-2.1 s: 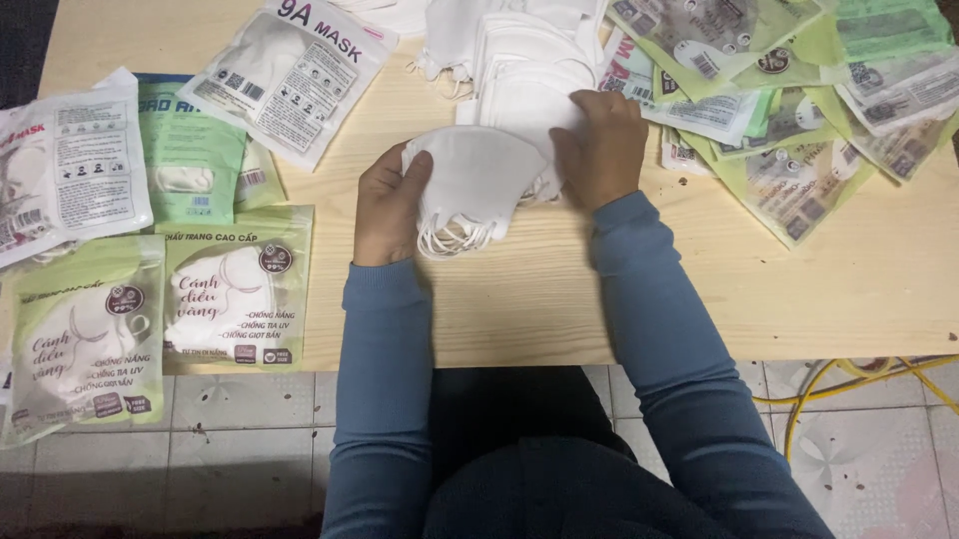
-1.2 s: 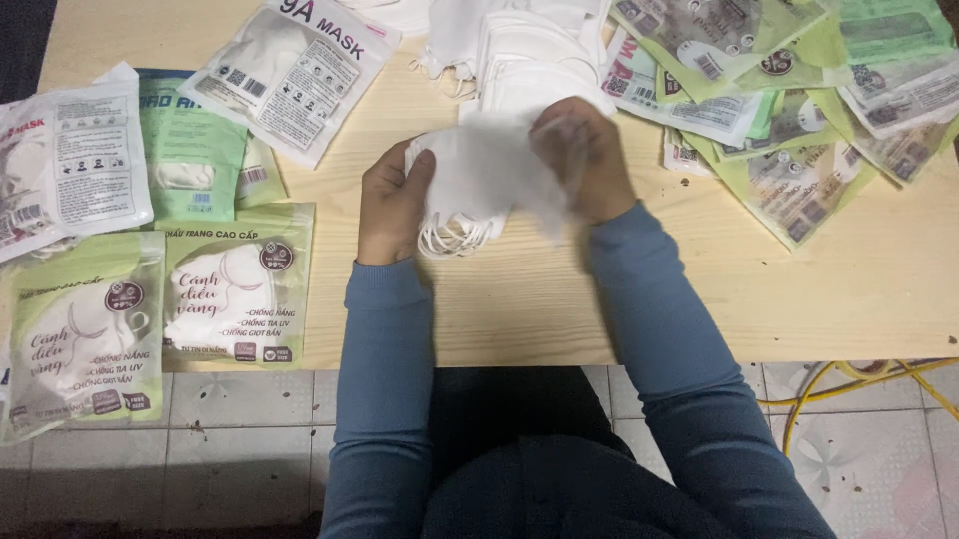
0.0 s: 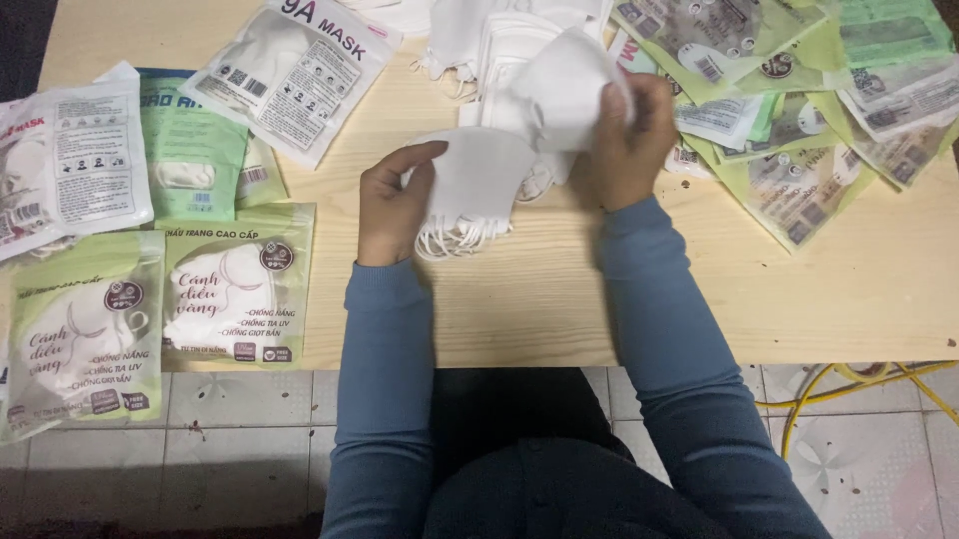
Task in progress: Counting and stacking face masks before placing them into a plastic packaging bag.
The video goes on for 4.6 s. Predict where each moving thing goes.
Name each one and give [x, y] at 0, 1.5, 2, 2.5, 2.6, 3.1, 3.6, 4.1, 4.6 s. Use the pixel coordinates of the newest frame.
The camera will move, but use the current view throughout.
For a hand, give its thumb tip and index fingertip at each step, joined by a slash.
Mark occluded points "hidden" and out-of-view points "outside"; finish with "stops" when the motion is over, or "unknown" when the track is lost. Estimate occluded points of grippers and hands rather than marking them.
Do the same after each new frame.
stack of white face masks: [472, 183] [477, 192] [478, 186] [476, 201] [476, 202] [481, 188] stops
white face mask: hidden [542, 110] [609, 90] [485, 176] [485, 179] hidden hidden hidden hidden
left hand: [427, 163]/[442, 145] [441, 159]/[449, 153] [433, 155]/[448, 155] [422, 148]/[443, 153] [429, 147]/[447, 154] [439, 157]/[451, 151] [443, 160]/[456, 158] stops
right hand: [615, 90]/[618, 89] [586, 96]/[598, 107] [655, 76]/[653, 66] [517, 146]/[533, 135] [513, 148]/[528, 140] [565, 111]/[576, 109] [577, 115]/[584, 91] [567, 123]/[579, 97] [554, 133]/[583, 95]

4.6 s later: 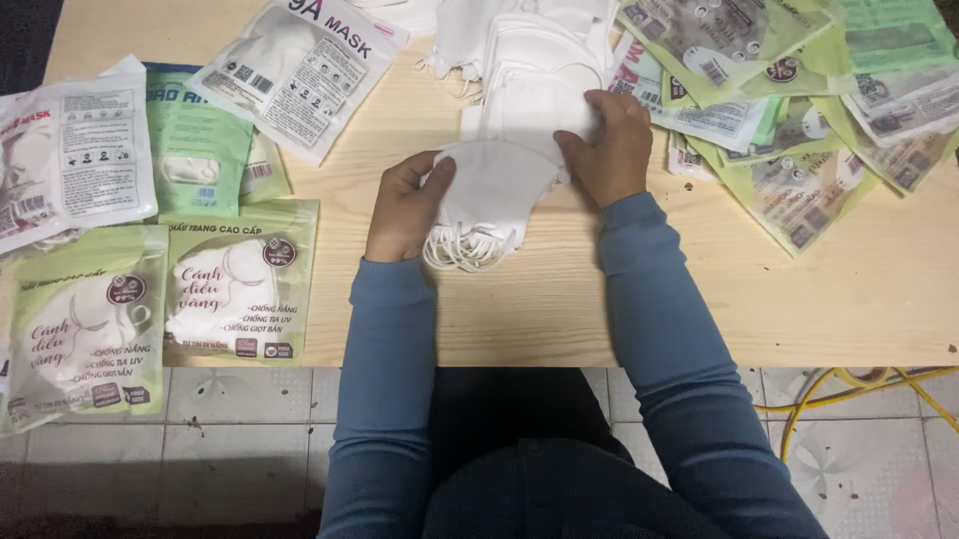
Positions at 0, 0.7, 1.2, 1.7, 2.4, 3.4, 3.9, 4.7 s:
stack of white face masks: [485, 195] [484, 194] [482, 192] [484, 228] [495, 218] [482, 206] [488, 201] [479, 219]
white face mask: [542, 108] [566, 145] [610, 125] [514, 219] hidden hidden hidden hidden
white face mask: hidden hidden hidden [538, 109] [538, 109] [494, 182] hidden hidden
white face mask: hidden hidden hidden hidden hidden [546, 103] [546, 103] [531, 148]
left hand: [450, 160]/[464, 158] [448, 160]/[460, 160] [445, 160]/[461, 159] [466, 172]/[478, 175] [470, 177]/[485, 179] [439, 156]/[453, 158] [448, 162]/[461, 159] [449, 167]/[464, 158]
right hand: [558, 134]/[587, 97] [570, 113]/[581, 94] [655, 87]/[647, 96] [502, 206]/[505, 184] [552, 126]/[551, 122] [519, 164]/[522, 158] [555, 124]/[590, 82] [570, 115]/[581, 113]

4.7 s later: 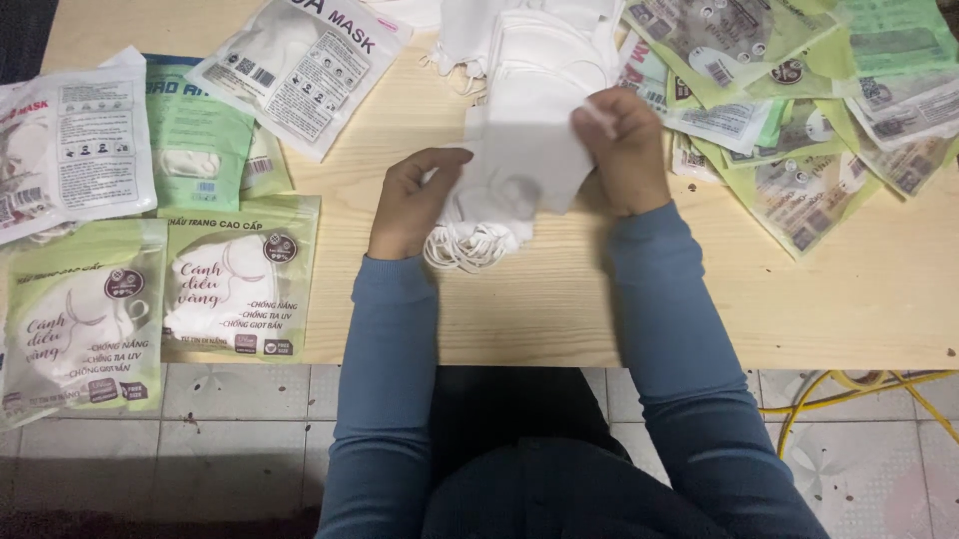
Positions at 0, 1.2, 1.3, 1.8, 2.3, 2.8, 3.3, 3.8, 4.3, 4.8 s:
stack of white face masks: [482, 217] [491, 209] [491, 202] [484, 217] [488, 207] [488, 210] [491, 211] [492, 199] [492, 199] [480, 210]
white face mask: hidden [550, 116] [571, 102] [506, 171] [497, 174] [490, 187] [505, 184] hidden hidden hidden
white face mask: hidden hidden hidden hidden hidden hidden hidden [534, 102] [534, 102] [533, 163]
left hand: [453, 165]/[469, 156] [456, 173]/[458, 154] [448, 161]/[452, 140] [431, 144]/[443, 131] [441, 148]/[462, 141] [454, 164]/[470, 162] [448, 154]/[466, 147] [455, 157]/[465, 139] [447, 158]/[459, 144] [453, 157]/[472, 157]
right hand: [576, 114]/[588, 113] [597, 101]/[602, 107] [616, 92]/[622, 104] [559, 122]/[565, 109] [532, 140]/[535, 124] [511, 156]/[507, 140] [532, 150]/[528, 136] [560, 116]/[553, 115] [571, 129]/[576, 107] [563, 132]/[576, 131]

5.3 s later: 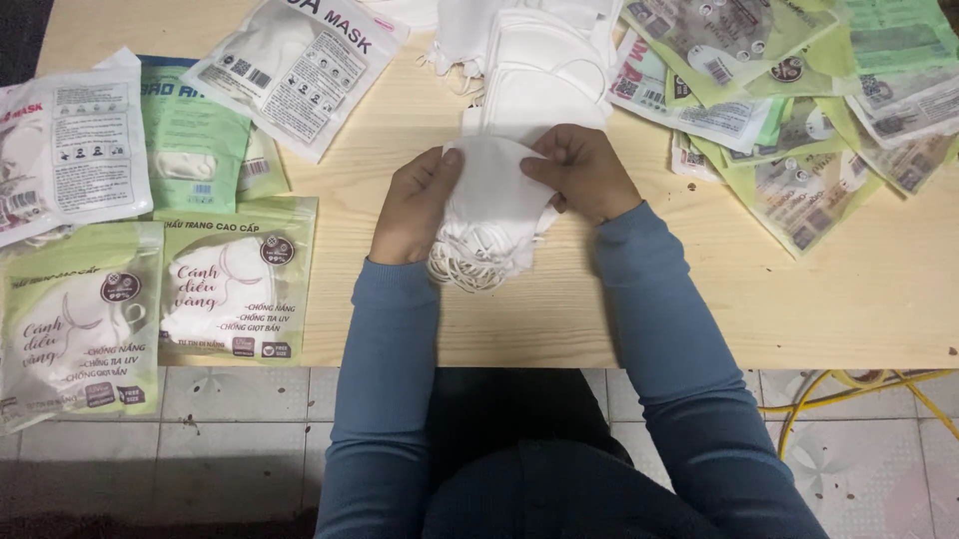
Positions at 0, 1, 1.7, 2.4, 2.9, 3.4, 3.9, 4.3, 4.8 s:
white face mask: [542, 99] [559, 102] [499, 181] hidden hidden hidden hidden hidden hidden
white face mask: hidden hidden [535, 98] [541, 115] [503, 193] hidden hidden hidden hidden
white face mask: hidden hidden hidden hidden [532, 106] [532, 106] [573, 91] [496, 176] hidden
left hand: [458, 153]/[473, 147] [454, 160]/[469, 167] [457, 159]/[467, 147] [460, 179]/[450, 120] [474, 153]/[482, 155] [470, 174]/[485, 171] [459, 166]/[466, 151] [438, 146]/[463, 152] [430, 145]/[440, 177]
right hand: [527, 165]/[536, 156] [605, 99]/[612, 103] [536, 132]/[542, 129] [596, 98]/[598, 108] [541, 171]/[541, 162] [555, 134]/[580, 99] [626, 84]/[642, 86] [540, 147]/[542, 140] [563, 126]/[581, 96]

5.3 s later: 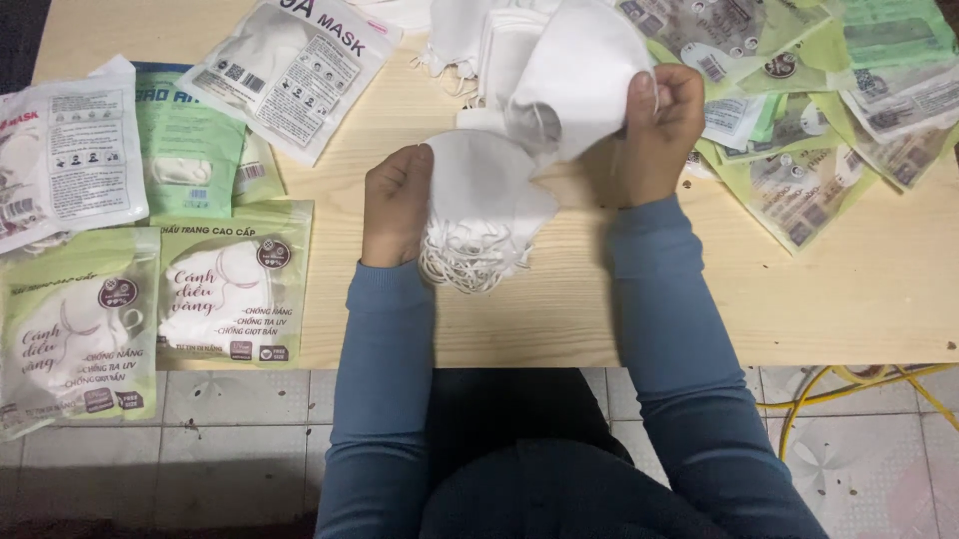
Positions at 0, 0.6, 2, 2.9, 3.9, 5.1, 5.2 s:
stack of white face masks: [482, 198] [483, 201] [477, 189] [426, 149] [475, 186] [463, 191] [471, 187]
white face mask: [578, 81] [484, 177] hidden hidden hidden hidden hidden
white face mask: hidden [541, 79] [476, 159] hidden hidden hidden hidden
white face mask: hidden hidden [535, 70] [518, 132] hidden hidden hidden
white face mask: hidden hidden hidden hidden [540, 67] [502, 127] [479, 148]
left hand: [425, 149]/[446, 164] [443, 153]/[460, 153] [416, 143]/[437, 135] [355, 137]/[368, 115] [429, 153]/[438, 131] [405, 141]/[417, 125] [408, 143]/[420, 127]
right hand: [642, 75]/[651, 82] [527, 141]/[529, 140] [534, 140]/[538, 129] [555, 117]/[558, 113] [519, 139]/[531, 140] [564, 114]/[577, 110] [541, 126]/[548, 125]

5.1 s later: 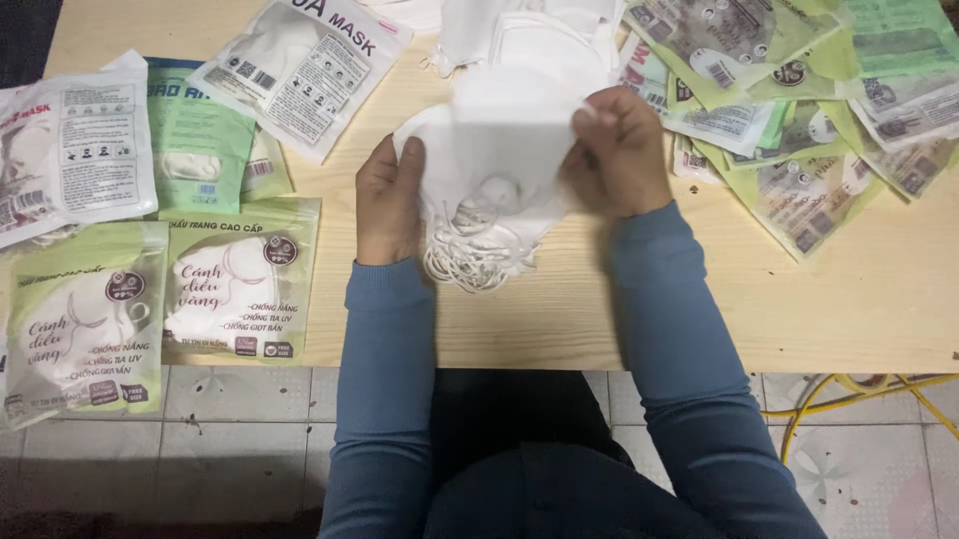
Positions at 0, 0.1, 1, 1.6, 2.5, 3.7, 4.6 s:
stack of white face masks: [472, 192] [480, 188] [491, 191] [487, 211] [490, 225] hidden hidden
white face mask: [512, 129] [489, 149] hidden hidden hidden hidden hidden
white face mask: hidden [546, 65] [547, 77] [517, 142] hidden hidden hidden
left hand: [416, 141]/[427, 125] [418, 142]/[431, 127] [443, 163]/[431, 113] [447, 154]/[458, 145] [473, 187]/[480, 172] [456, 173]/[467, 169] [451, 167]/[465, 172]
right hand: [574, 117]/[587, 113] [551, 128]/[558, 127] [587, 103]/[598, 97] [577, 120]/[596, 114] [525, 191]/[522, 169] [564, 107]/[577, 71] [571, 104]/[579, 102]

